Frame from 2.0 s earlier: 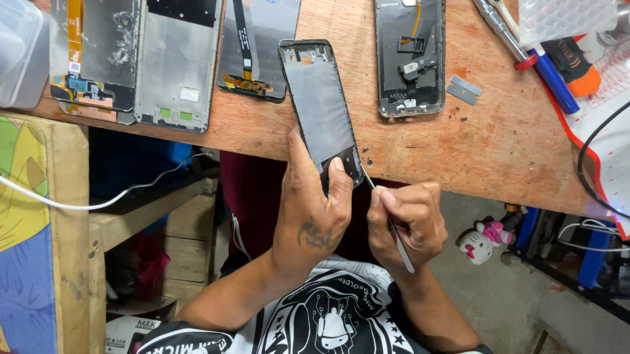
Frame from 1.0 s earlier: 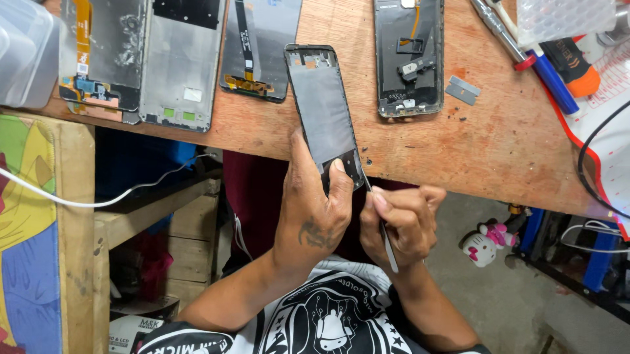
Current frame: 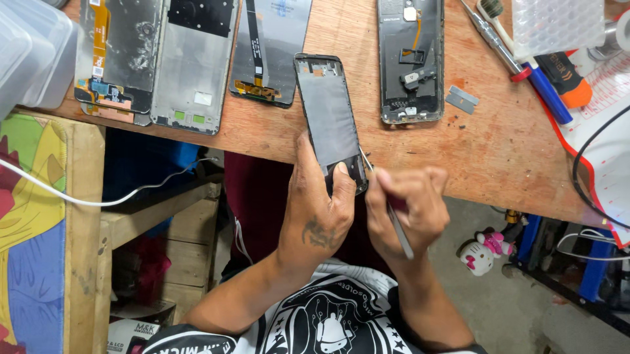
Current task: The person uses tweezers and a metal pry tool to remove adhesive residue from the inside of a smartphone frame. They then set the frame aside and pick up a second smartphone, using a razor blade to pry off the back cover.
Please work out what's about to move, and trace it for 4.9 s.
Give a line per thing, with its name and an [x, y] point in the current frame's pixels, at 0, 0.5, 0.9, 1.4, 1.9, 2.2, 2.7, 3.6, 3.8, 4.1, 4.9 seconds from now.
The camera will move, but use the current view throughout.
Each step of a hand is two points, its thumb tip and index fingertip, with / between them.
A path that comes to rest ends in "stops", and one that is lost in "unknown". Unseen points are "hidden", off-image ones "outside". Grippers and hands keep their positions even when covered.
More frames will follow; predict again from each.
metal tweezers: [388, 206] [385, 181] [385, 156] [386, 162] [382, 161] [375, 147] [367, 142] [368, 135] [371, 134] [368, 125] [364, 125]
left hand: [341, 165]/[326, 129] [344, 165]/[330, 131] [343, 165]/[328, 127] [344, 164]/[327, 120] [339, 162]/[320, 120] [337, 164]/[313, 117] [336, 164]/[318, 117] [338, 167]/[317, 120] [337, 168]/[314, 118] [334, 163]/[307, 118] [338, 168]/[317, 124]
right hand: [372, 170]/[380, 177] [370, 147]/[379, 153] [369, 125]/[378, 132] [372, 133]/[379, 133] [367, 128]/[374, 133] [357, 115]/[365, 120] [340, 118]/[355, 117] [353, 113]/[357, 106] [356, 113]/[360, 108] [353, 100]/[357, 93] [348, 100]/[352, 95]

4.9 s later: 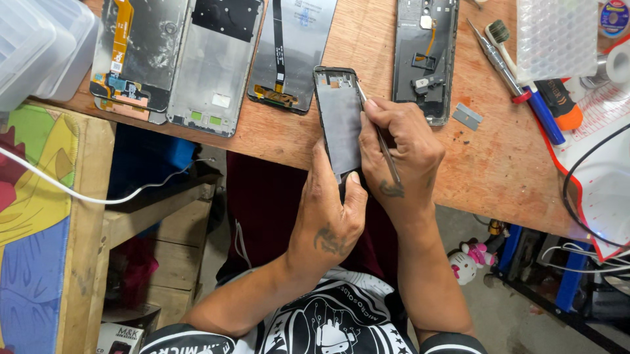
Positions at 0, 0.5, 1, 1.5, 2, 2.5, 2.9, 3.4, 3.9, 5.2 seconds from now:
smartphone frame with Huawei battery: [342, 132] [340, 134] [346, 144] [360, 183] [388, 188] [370, 191] [362, 188] [354, 185] [350, 203] [365, 200]
metal tweezers: [380, 138] [374, 142] [398, 154] [443, 148] [453, 151] [434, 155] [427, 152] [456, 174] [445, 155] [432, 153]
left hand: [353, 177]/[334, 135] [354, 178]/[339, 136] [350, 190]/[344, 145] [354, 230]/[354, 181] [365, 245]/[372, 184] [360, 240]/[356, 183] [356, 234]/[354, 181] [352, 228]/[355, 187] [344, 240]/[354, 205] [350, 256]/[354, 192]
right hand: [365, 114]/[371, 110] [361, 119]/[361, 102] [391, 127]/[383, 114] [402, 141]/[417, 122] [421, 139]/[430, 134] [407, 135]/[428, 147] [397, 145]/[421, 155] [429, 166]/[455, 174] [412, 147]/[439, 153] [403, 144]/[427, 148]

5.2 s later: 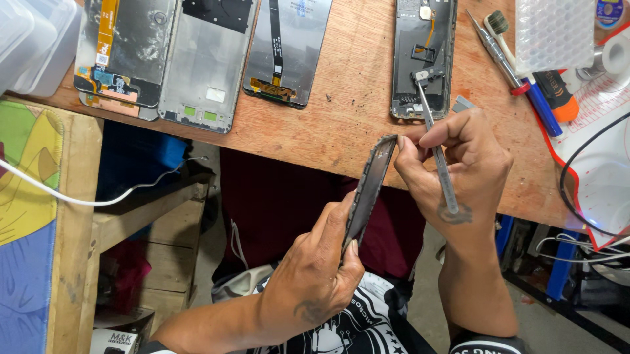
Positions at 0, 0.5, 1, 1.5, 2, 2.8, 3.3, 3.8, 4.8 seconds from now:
smartphone frame with Huawei battery: [368, 195] [360, 205] [358, 204] [368, 202] [368, 199] [363, 207] [351, 210] [368, 228] [344, 234]
metal tweezers: [435, 146] [458, 147] [449, 148] [441, 152] [445, 151] [447, 157] [451, 153] [451, 159] [448, 193]
left hand: [354, 252]/[357, 187] [346, 255]/[358, 216] [345, 253]/[355, 210] [353, 253]/[359, 193] [349, 254]/[359, 198] [352, 255]/[354, 206] [341, 254]/[353, 214] [357, 271]/[352, 203] [333, 208]/[370, 210]
right hand: [406, 137]/[430, 140] [419, 141]/[458, 142] [413, 142]/[441, 145] [409, 141]/[433, 147] [413, 146]/[433, 146] [411, 146]/[448, 156] [418, 147]/[449, 151] [417, 171]/[446, 151] [482, 195]/[433, 156]

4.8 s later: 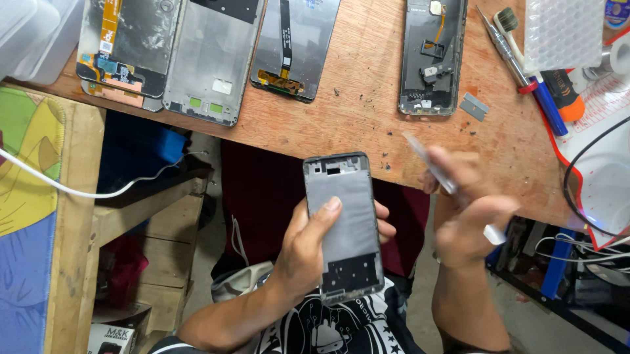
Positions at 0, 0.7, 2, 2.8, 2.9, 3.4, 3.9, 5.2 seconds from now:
smartphone frame with Huawei battery: [345, 226] [342, 220] [337, 216] [337, 215] [336, 215] [333, 212] [338, 213] [317, 190]
metal tweezers: [453, 187] [402, 204] [387, 197] [375, 194] [374, 193] [384, 189] [397, 178] [423, 184]
left hand: [335, 200]/[371, 202] [333, 195]/[367, 192] [326, 194]/[347, 187] [328, 193]/[350, 187] [327, 194]/[349, 189] [327, 188]/[361, 193] [332, 191]/[361, 192] [358, 204]/[358, 188]
right hand: [489, 190]/[439, 149] [393, 190]/[393, 182] [372, 186]/[377, 179] [361, 187]/[364, 179] [359, 186]/[360, 177] [369, 180]/[370, 170] [387, 175]/[386, 160] [394, 197]/[399, 180]

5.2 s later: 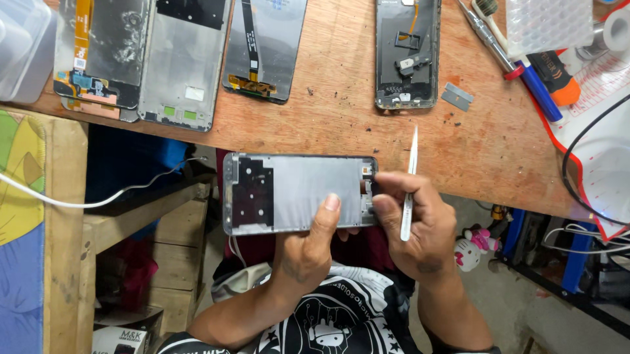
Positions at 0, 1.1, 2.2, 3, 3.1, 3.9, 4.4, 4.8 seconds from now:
smartphone frame with Huawei battery: [300, 194] [295, 185] [293, 185] [286, 187] [285, 186] [289, 198] [304, 204] [337, 215]
metal tweezers: [411, 183] [384, 181] [418, 192] [409, 184] [408, 183] [528, 214] [405, 196] [393, 200]
left hand: [341, 207]/[343, 189] [319, 192]/[334, 204] [318, 193]/[334, 203] [312, 194]/[328, 204] [311, 192]/[326, 204] [319, 213]/[323, 198] [329, 226]/[337, 207] [353, 242]/[364, 229]
right hand: [379, 197]/[386, 179] [381, 188]/[385, 177] [416, 194]/[426, 191] [408, 187]/[416, 186] [405, 186]/[414, 185] [532, 228]/[496, 202] [377, 209]/[370, 197] [361, 191]/[371, 190]

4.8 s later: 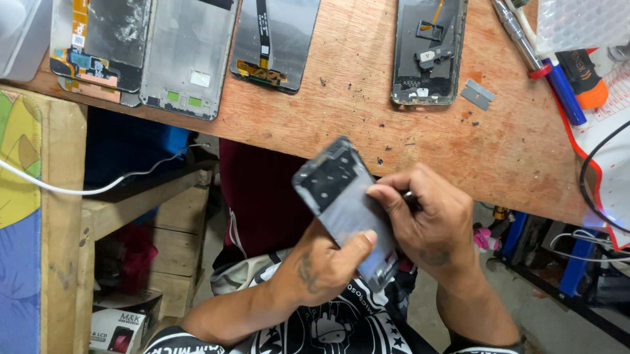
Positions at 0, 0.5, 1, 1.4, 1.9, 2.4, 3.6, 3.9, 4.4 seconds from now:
smartphone frame with Huawei battery: [349, 210] [356, 220] [349, 218] [345, 212] [346, 210] [343, 205] [369, 160] [358, 162] [349, 151]
metal tweezers: [409, 198] [424, 189] [418, 193] [412, 196] [391, 205] [452, 193] [437, 163] [424, 162] [482, 167]
left hand: [364, 239]/[376, 225] [358, 243]/[377, 214] [345, 230]/[382, 201] [342, 221]/[376, 203] [341, 221]/[371, 208] [331, 206]/[373, 193] [355, 177]/[351, 169] [346, 175]/[342, 168] [340, 165]/[338, 160]
right hand: [377, 187]/[387, 186] [386, 191]/[390, 171] [465, 186]/[430, 171] [403, 198]/[412, 190] [379, 210]/[380, 203] [454, 214]/[455, 177] [398, 204]/[425, 182] [386, 206]/[409, 176] [512, 210]/[504, 150]

